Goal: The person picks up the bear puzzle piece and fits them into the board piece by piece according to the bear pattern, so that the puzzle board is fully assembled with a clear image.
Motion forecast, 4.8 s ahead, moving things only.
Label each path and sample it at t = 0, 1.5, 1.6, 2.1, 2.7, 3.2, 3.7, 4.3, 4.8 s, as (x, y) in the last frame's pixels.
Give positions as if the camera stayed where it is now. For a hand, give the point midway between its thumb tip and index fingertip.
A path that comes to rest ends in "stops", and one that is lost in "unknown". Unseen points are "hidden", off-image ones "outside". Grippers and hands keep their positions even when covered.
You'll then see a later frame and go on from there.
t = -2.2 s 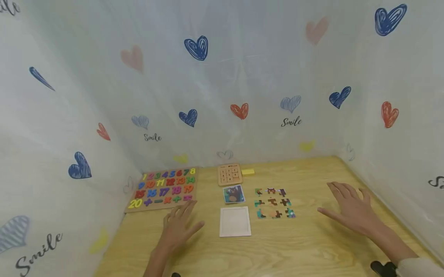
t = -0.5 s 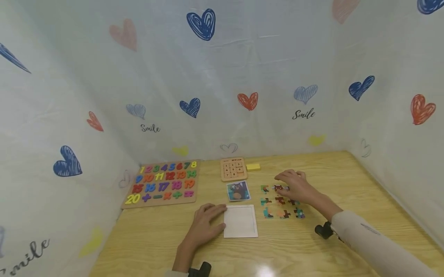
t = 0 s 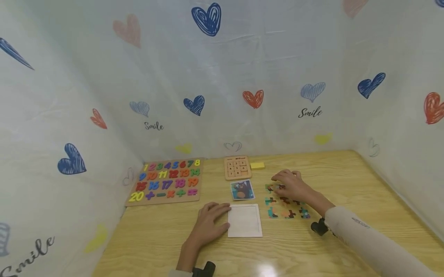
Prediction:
green corner jigsaw piece: (269, 188) (268, 185) (268, 186) (266, 186) (262, 189) (256, 194) (249, 200) (243, 204) (239, 206)
right hand: (272, 187) (269, 187) (269, 187) (266, 190) (261, 194) (255, 201) (249, 205) (242, 208) (238, 211)

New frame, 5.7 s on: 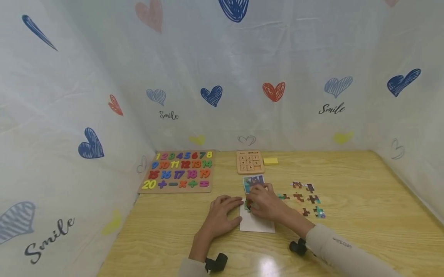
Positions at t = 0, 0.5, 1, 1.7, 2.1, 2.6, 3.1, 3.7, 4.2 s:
right hand: (248, 209) (246, 210) (248, 206) (272, 196) (283, 194) (292, 188) stops

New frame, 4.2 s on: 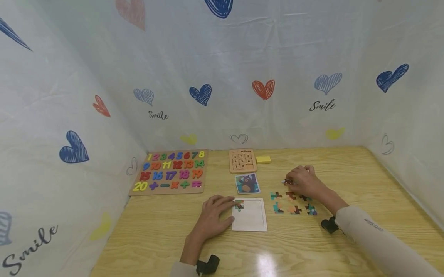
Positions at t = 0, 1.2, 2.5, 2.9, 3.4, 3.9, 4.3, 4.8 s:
bear face jigsaw piece: (287, 182) (282, 181) (271, 189) (267, 191) (262, 194) (257, 198) (253, 200) (250, 201)
right hand: (287, 185) (283, 185) (271, 195) (265, 196) (260, 198) (255, 202) (251, 204) (249, 206)

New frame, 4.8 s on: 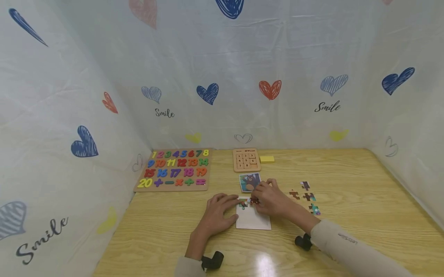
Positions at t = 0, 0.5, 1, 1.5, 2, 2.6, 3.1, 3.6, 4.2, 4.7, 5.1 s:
left hand: (238, 210) (238, 209) (238, 209) (241, 210) (249, 208) stops
right hand: (253, 204) (250, 206) (250, 206) (249, 207) (265, 199) (294, 187) (304, 185) (305, 187) (305, 185) (307, 183) (300, 184)

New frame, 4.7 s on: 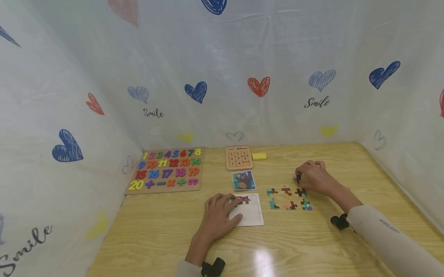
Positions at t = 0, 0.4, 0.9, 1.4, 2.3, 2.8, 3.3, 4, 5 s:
purple corner jigsaw piece: (298, 178) (292, 178) (285, 181) (279, 185) (264, 190) (258, 193) (254, 197) stops
right hand: (298, 179) (292, 180) (285, 183) (277, 188) (260, 194) (256, 196) (254, 199) (252, 203) (272, 194)

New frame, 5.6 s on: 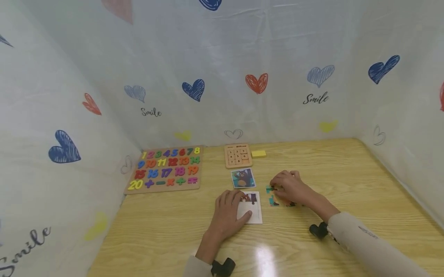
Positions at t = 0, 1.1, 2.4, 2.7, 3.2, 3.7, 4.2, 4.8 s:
teal and brown edge jigsaw piece: (270, 189) (270, 188) (251, 197) (247, 198) (238, 201) (237, 203) stops
left hand: (247, 205) (239, 208) (238, 209) unknown
right hand: (271, 191) (271, 191) (251, 201) (247, 201) (241, 203) (237, 206) (233, 207) (234, 208)

